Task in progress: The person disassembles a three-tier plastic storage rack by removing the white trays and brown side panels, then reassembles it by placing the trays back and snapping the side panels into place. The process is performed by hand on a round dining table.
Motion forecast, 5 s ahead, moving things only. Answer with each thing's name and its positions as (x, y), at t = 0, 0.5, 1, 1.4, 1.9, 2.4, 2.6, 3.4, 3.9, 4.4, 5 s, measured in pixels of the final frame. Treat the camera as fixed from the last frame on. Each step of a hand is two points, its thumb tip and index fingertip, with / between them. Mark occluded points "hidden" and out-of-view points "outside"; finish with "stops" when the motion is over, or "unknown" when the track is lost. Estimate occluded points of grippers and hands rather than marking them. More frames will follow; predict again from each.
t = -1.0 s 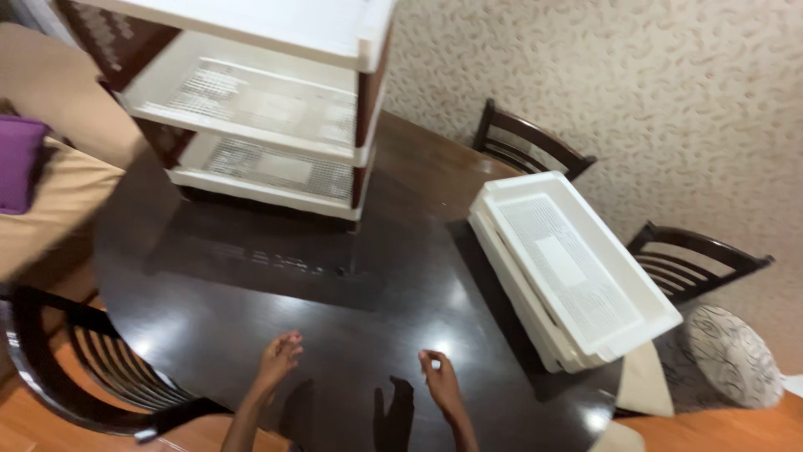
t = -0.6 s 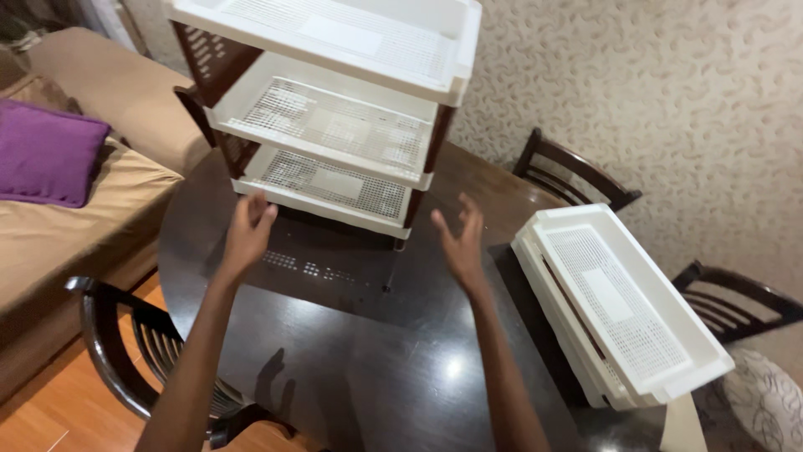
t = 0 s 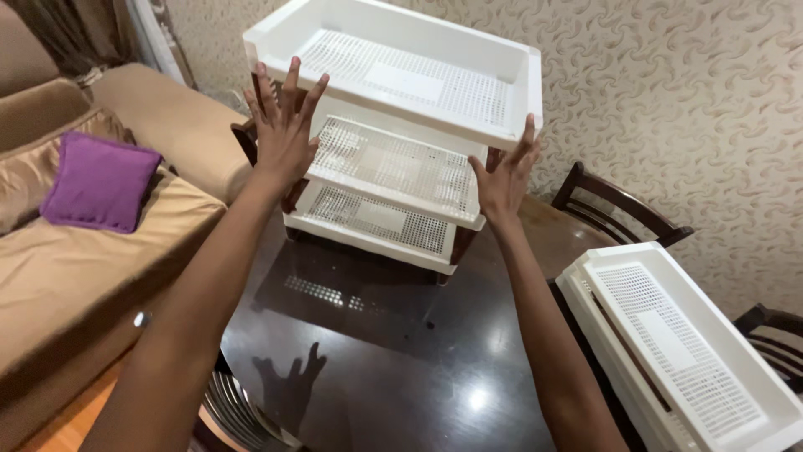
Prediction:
three-tier white and brown plastic rack: (389, 151) (396, 135) (401, 139) (420, 161) (442, 194) (451, 197) (438, 193) (415, 189) (419, 190) stops
left hand: (320, 138)/(326, 76) (321, 94)/(332, 76) (334, 116)/(343, 104) (362, 168)/(371, 145) (388, 232)/(340, 196) (390, 210)/(338, 159) (393, 220)/(364, 187) (384, 226)/(339, 181) (378, 226)/(336, 182) (383, 227)/(337, 182) (389, 220)/(354, 183)
right hand: (468, 158)/(536, 117) (517, 160)/(540, 127) (525, 176)/(555, 144) (571, 200)/(602, 164) (601, 191)/(633, 153) (418, 228)/(443, 210) (344, 222)/(390, 181) (353, 186)/(378, 200) (357, 181)/(381, 197) (361, 183)/(385, 195) (365, 179)/(388, 195)

